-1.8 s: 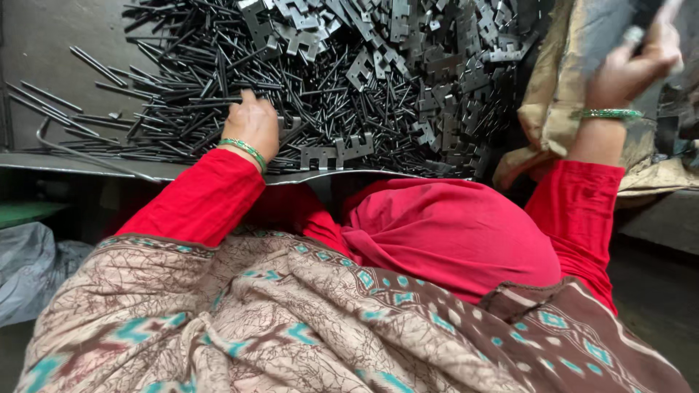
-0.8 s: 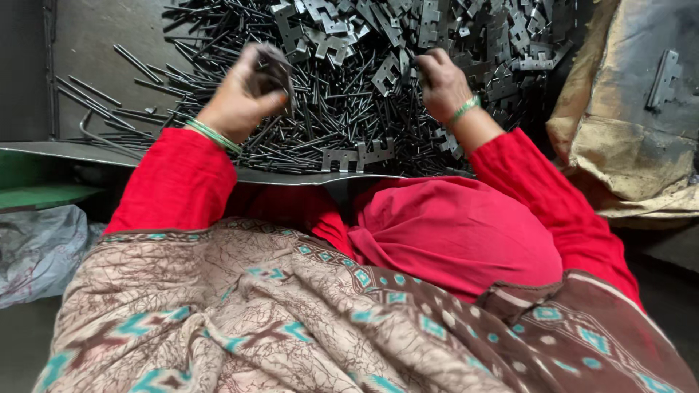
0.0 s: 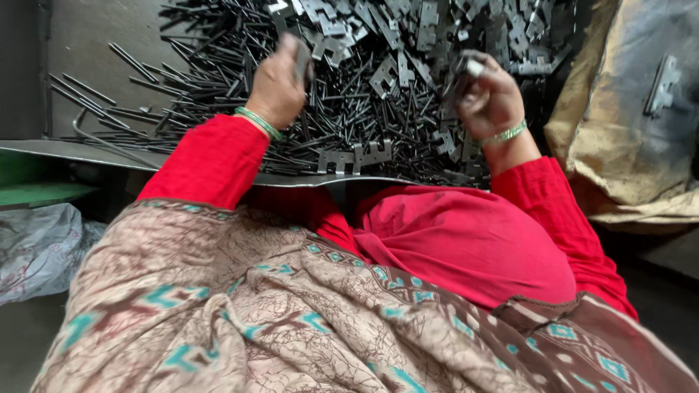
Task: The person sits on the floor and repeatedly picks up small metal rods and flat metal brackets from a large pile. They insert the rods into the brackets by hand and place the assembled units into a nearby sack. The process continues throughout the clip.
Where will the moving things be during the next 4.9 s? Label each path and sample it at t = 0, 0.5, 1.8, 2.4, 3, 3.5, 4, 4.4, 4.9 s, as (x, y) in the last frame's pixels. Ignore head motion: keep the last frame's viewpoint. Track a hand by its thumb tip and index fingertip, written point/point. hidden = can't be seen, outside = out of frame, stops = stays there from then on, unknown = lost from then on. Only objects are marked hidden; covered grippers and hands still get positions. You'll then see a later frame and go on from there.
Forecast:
notched metal bracket: (301, 60) (373, 78) (663, 85) (663, 85) hidden hidden hidden hidden hidden
notched metal bracket: (457, 82) (386, 88) (677, 97) (677, 97) hidden hidden hidden hidden hidden
notched metal bracket: (372, 155) (372, 155) (246, 22) (306, 66) (440, 41) (573, 60) outside hidden hidden
notched metal bracket: hidden hidden hidden (420, 59) (463, 42) (609, 65) outside hidden hidden
notched metal bracket: (335, 160) (335, 160) (335, 160) (335, 160) (335, 160) (358, 126) (308, 53) (345, 89) (332, 89)
notched metal bracket: hidden hidden hidden hidden hidden hidden hidden (444, 58) (418, 88)
left hand: (308, 63)/(307, 64) (371, 40)/(396, 50) (266, 29)/outside (312, 43)/(317, 47) (398, 72)/(387, 45) (340, 135)/(345, 125) (298, 54)/(307, 30) (336, 90)/(336, 80) (324, 96)/(322, 83)
right hand: (461, 71)/(459, 51) (391, 86)/(372, 38) (422, 63)/(415, 46) (436, 84)/(431, 58) (458, 51)/(453, 23) outside (442, 71)/(433, 52) (440, 73)/(437, 58) (424, 106)/(420, 81)

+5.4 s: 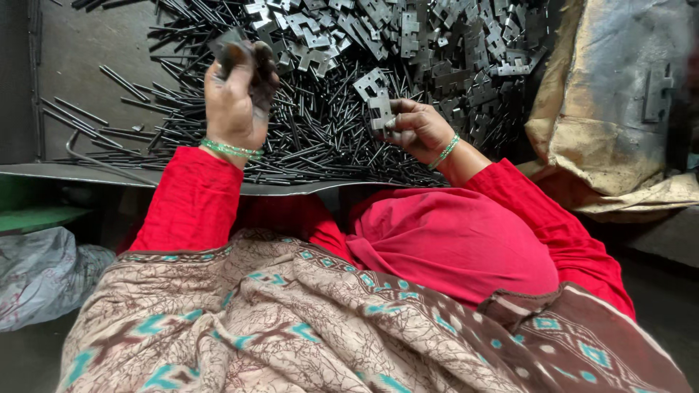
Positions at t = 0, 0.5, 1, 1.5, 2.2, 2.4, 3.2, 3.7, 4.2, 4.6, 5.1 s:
notched metal bracket: (235, 52) (348, 96) (661, 27) (629, 68) (629, 68) (629, 68) hidden hidden hidden hidden hidden
notched metal bracket: (380, 111) (360, 91) (669, 30) (641, 73) (641, 73) (641, 73) hidden hidden hidden hidden hidden
notched metal bracket: hidden hidden hidden (325, 75) (310, 88) (311, 92) (372, 67) (683, 56) (622, 87) stops
notched metal bracket: hidden hidden hidden hidden (405, 93) (410, 74) (385, 75) (694, 59) (633, 92) stops
notched metal bracket: hidden hidden hidden hidden (273, 34) (273, 34) (273, 34) (284, 36) (333, 87) (272, 59) (323, 141)
left hand: (246, 57)/(255, 57) (334, 67)/(356, 67) (324, 82)/(321, 50) (314, 42)/(319, 40) (294, 89)/(301, 81) (297, 89)/(304, 80) (365, 54)/(384, 54) (286, 56)/(255, 12) (330, 109)/(343, 87) (255, 42)/(268, 19) (308, 159)/(318, 154)
right hand: (392, 125)/(381, 105) (369, 115)/(359, 75) (637, 51)/(670, 20) (428, 69)/(422, 52) (410, 101)/(408, 86) (412, 72)/(407, 64) (392, 85)/(386, 46) (670, 83)/outside (434, 61)/(416, 40) (418, 54)/(416, 27) (429, 59)/(429, 47)

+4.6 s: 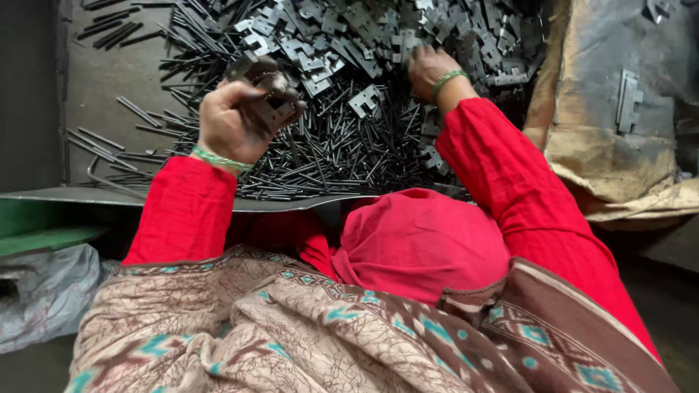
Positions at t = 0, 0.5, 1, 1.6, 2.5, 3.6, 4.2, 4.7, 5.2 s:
notched metal bracket: (271, 104) (328, 167) (336, 145) (292, 134) (359, 102) (632, 104) (632, 104) (632, 104) hidden
notched metal bracket: hidden hidden hidden (429, 143) (396, 106) (652, 109) (652, 109) (652, 109) hidden
notched metal bracket: hidden hidden hidden hidden hidden hidden (295, 160) (256, 98) (258, 116)
notched metal bracket: hidden hidden hidden hidden hidden hidden hidden (431, 125) (409, 135)
left hand: (257, 85)/(268, 64) (313, 184)/(324, 178) (352, 156)/(346, 146) (313, 135)/(318, 135) (357, 116)/(345, 81) (310, 187)/(322, 163) (297, 164)/(293, 145) (269, 117)/(278, 98) (291, 176)/(290, 174)
right hand: (418, 77)/(415, 51) (430, 80)/(429, 69) (465, 130)/(473, 87) (431, 157)/(429, 142) (411, 110)/(398, 88) (447, 119)/(447, 95) (426, 160)/(420, 152) (435, 107)/(422, 113) (412, 127)/(405, 120)

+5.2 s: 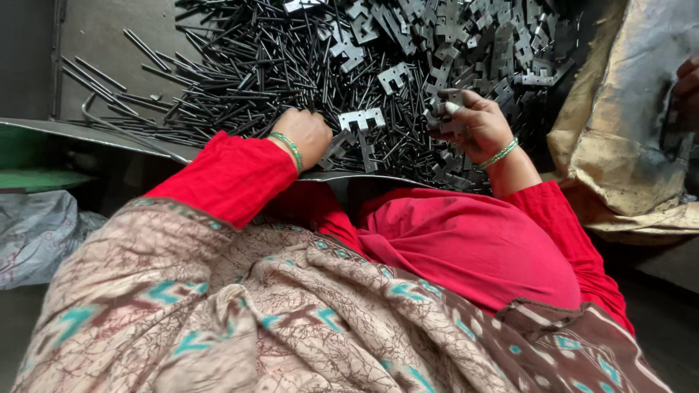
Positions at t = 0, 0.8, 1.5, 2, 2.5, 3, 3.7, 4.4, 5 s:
notched metal bracket: (300, 64) (296, 94) (436, 47) hidden hidden hidden hidden hidden hidden
notched metal bracket: (446, 111) (446, 109) (445, 56) hidden hidden hidden hidden hidden hidden
notched metal bracket: (336, 147) (336, 147) (339, 138) (341, 131) (290, 27) (319, 59) (395, 66) (668, 101) (668, 101)
notched metal bracket: hidden hidden hidden hidden hidden (460, 84) (414, 67) (683, 108) (683, 108)
notched metal bracket: hidden hidden hidden hidden hidden hidden hidden (353, 48) (334, 67)
left hand: (316, 137)/(314, 135) (313, 98)/(314, 106) (390, 100)/(374, 85) (341, 152)/(340, 130) (304, 4)/(299, 6) (315, 65)/(317, 56) (396, 55)/(398, 55) (347, 40)/(353, 35) (340, 74)/(325, 50)
right hand: (451, 103)/(444, 95) (451, 104)/(445, 85) (459, 75)/(454, 33) (662, 99)/(690, 64) (441, 123)/(427, 96) (473, 73)/(471, 62) (419, 81)/(415, 42) (537, 49)/(543, 31) (437, 86)/(447, 61)

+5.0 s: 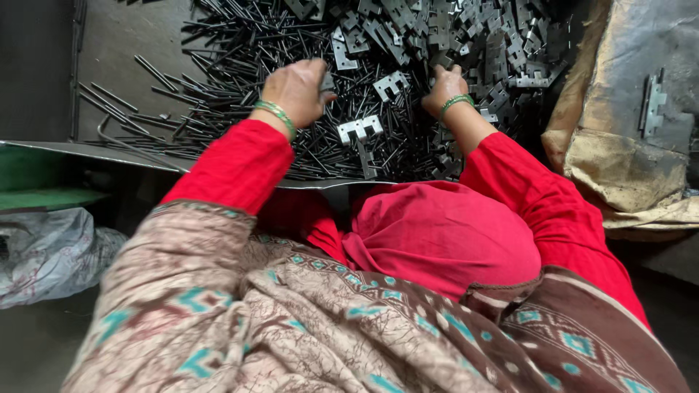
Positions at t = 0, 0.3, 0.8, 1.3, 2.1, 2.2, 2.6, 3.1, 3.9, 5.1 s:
notched metal bracket: (327, 83) (336, 74) (325, 72) (297, 80) (449, 40) (593, 37) (624, 63) (660, 92) (660, 92) hidden
notched metal bracket: hidden hidden hidden (430, 64) (459, 51) (603, 38) (637, 68) (677, 104) (677, 104) hidden
shiny notched metal bracket: (359, 129) (359, 129) (359, 129) (359, 129) (359, 129) (359, 129) (361, 120) (364, 109) (300, 113) (682, 43)
notched metal bracket: hidden hidden hidden hidden hidden hidden hidden hidden (431, 111) (693, 44)
left hand: (333, 89)/(317, 68) (327, 84)/(320, 70) (333, 83)/(320, 71) (315, 57)/(321, 59) (403, 89)/(395, 62) (390, 113)/(380, 80) (363, 124)/(365, 113) (350, 116)/(341, 108) (309, 121)/(304, 115) (383, 148)/(364, 124)
right hand: (429, 95)/(436, 71) (433, 96)/(429, 85) (436, 113)/(433, 78) (419, 80)/(424, 45) (475, 63)/(484, 37) (601, 49)/(615, 33) (622, 92)/(632, 68) (470, 110)/(475, 102) (424, 120)/(423, 93) (663, 46)/(680, 37)

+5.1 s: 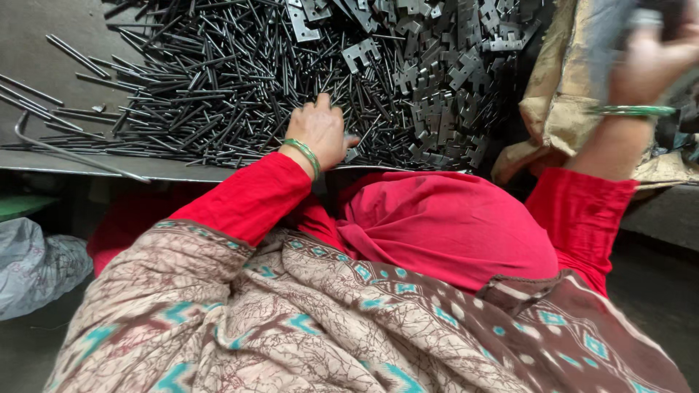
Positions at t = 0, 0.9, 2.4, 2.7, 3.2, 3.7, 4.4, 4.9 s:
shiny notched metal bracket: (653, 17) (644, 68) (644, 68) (644, 68) hidden hidden hidden hidden
notched metal bracket: (664, 20) (645, 87) hidden hidden hidden hidden hidden hidden
dark notched metal bracket: (349, 146) (270, 63) (354, 58) (381, 38) (360, 57) (351, 70) (503, 17) (633, 52)
notched metal bracket: hidden (402, 98) (366, 62) (393, 42) (386, 54) (371, 59) (517, 2) (649, 57)
left hand: (357, 139)/(335, 115) (273, 35)/(291, 14) (344, 20)/(366, 29) outside/(395, 7) (340, 19)/(386, 10) (323, 40)/(356, 39) (383, 50)/(377, 39) (349, 55)/(358, 33)
right hand: (636, 20)/(653, 9) (397, 112)/(401, 93) (369, 74)/(369, 24) (389, 66)/(384, 24) (386, 80)/(382, 42) (382, 93)/(378, 59) (521, 35)/outside (564, 45)/(562, 21)

